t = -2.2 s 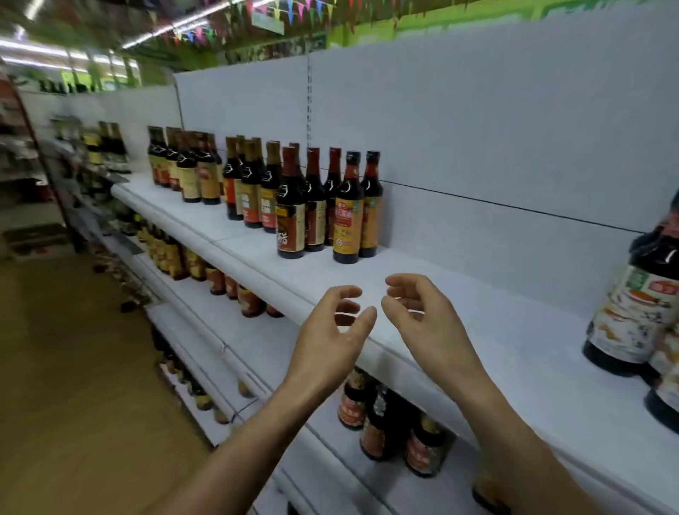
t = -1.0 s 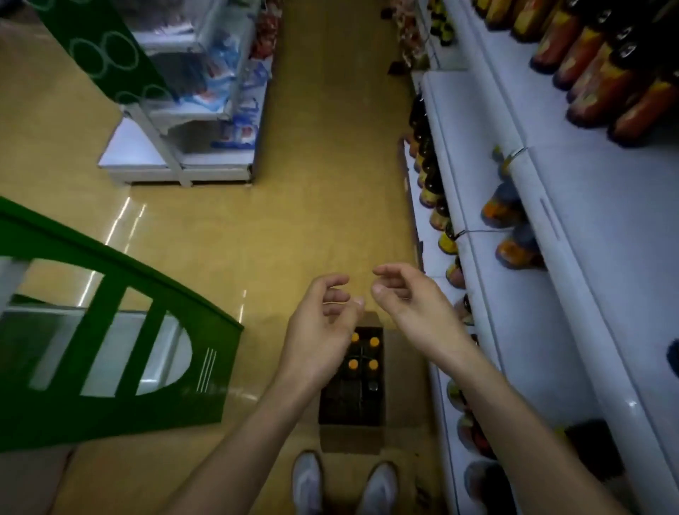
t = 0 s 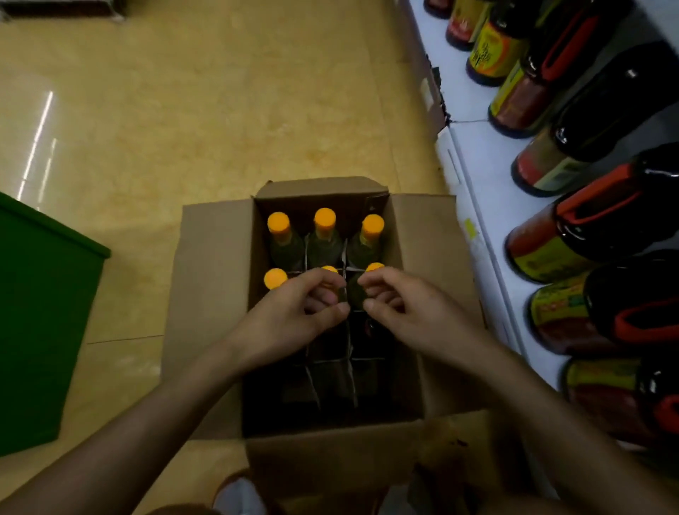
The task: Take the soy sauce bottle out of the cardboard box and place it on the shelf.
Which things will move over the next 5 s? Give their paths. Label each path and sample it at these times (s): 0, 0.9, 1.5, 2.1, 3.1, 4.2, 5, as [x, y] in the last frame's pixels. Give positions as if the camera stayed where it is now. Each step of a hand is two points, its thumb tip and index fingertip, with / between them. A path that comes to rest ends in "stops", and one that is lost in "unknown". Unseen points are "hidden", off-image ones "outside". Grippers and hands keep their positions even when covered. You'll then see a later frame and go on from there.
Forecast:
dark soy sauce bottle with white label: [367, 334] [362, 348] [363, 358] [363, 335] [365, 292] hidden hidden
left hand: [345, 307]/[348, 283] [345, 342]/[350, 301] [357, 352]/[361, 296] [365, 361]/[367, 305] [374, 360]/[373, 304] unknown
right hand: [363, 300]/[356, 278] [357, 345]/[353, 317] [357, 329]/[372, 294] [377, 293]/[387, 233] [361, 290]/[356, 241] unknown

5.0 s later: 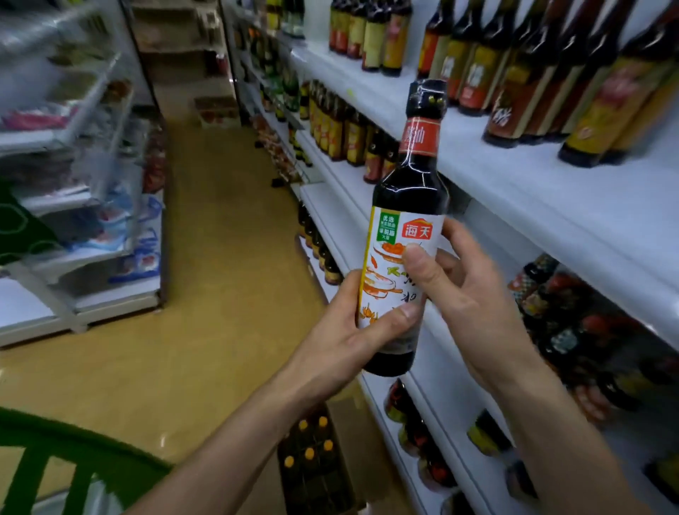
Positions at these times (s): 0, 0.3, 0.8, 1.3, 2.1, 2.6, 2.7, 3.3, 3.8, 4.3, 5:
dark soy sauce bottle with white label: [403, 242] [611, 198] outside outside outside outside outside outside outside outside outside
left hand: [411, 308]/[396, 271] [624, 281]/[577, 237] outside outside outside outside outside outside outside outside outside
right hand: [410, 253]/[407, 219] [643, 202]/[628, 155] outside outside outside outside outside outside unknown

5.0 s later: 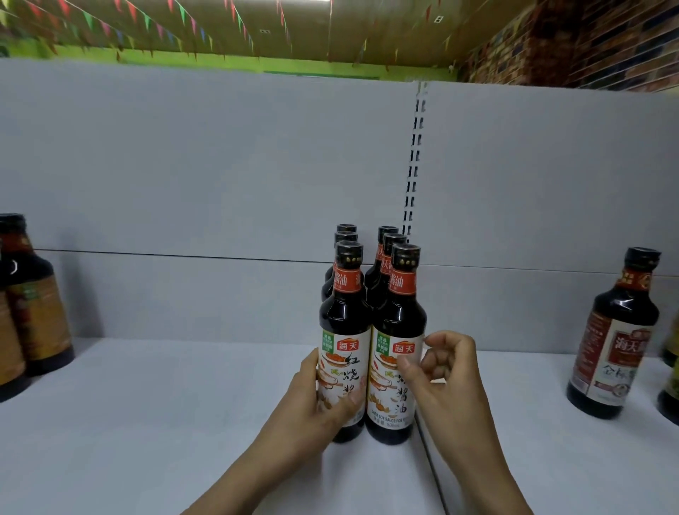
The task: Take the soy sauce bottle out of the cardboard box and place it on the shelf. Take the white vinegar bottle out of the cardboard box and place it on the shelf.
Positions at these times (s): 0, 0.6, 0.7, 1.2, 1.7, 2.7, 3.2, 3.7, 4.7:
left hand: [364, 388]/[347, 351] [356, 395]/[322, 337] [338, 397]/[295, 336] outside unknown
right hand: [401, 357]/[424, 343] [366, 372]/[371, 378] [338, 378]/[339, 385] outside unknown

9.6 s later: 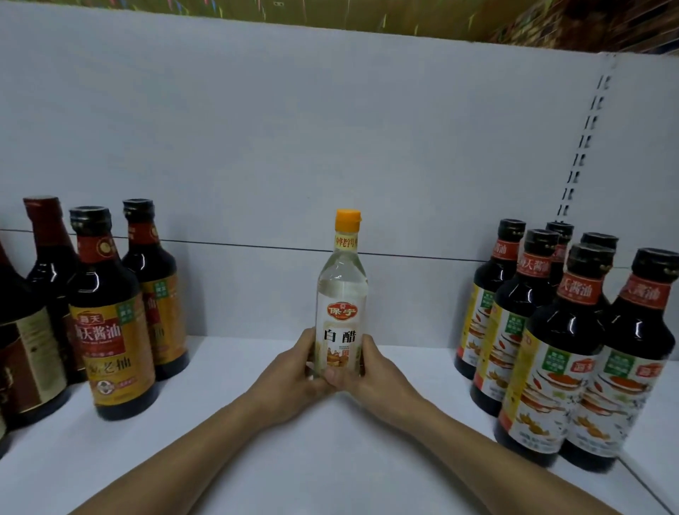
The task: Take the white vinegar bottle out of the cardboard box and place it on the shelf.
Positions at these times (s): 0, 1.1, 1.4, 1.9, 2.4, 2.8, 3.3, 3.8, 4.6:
clear white vinegar bottle with orange cap: [342, 303] [326, 289] [325, 288] [324, 287] [323, 296] [323, 296] [323, 296] hidden hidden
left hand: [339, 381]/[334, 343] [331, 355]/[316, 316] [331, 356]/[316, 315] [333, 356]/[313, 322] [331, 405]/[280, 353] [316, 445]/[250, 379] unknown
right hand: [321, 370]/[338, 344] [316, 346]/[331, 327] [316, 347]/[330, 329] [318, 348]/[333, 329] [337, 397]/[351, 345] [297, 448]/[289, 387] unknown

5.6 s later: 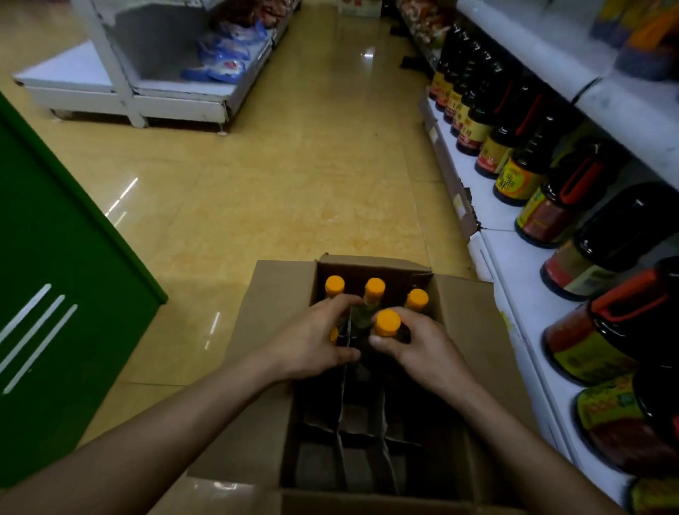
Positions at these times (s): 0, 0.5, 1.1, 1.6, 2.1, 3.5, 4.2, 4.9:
clear white vinegar bottle with orange cap: [380, 348] [413, 288] [408, 252] [428, 179] hidden hidden hidden hidden
left hand: [360, 349]/[364, 292] [395, 342]/[386, 285] [416, 312]/[392, 271] [432, 297]/[410, 251] unknown
right hand: [371, 337]/[371, 326] [425, 214]/[412, 197] [392, 257]/[392, 226] [408, 228]/[401, 212] unknown

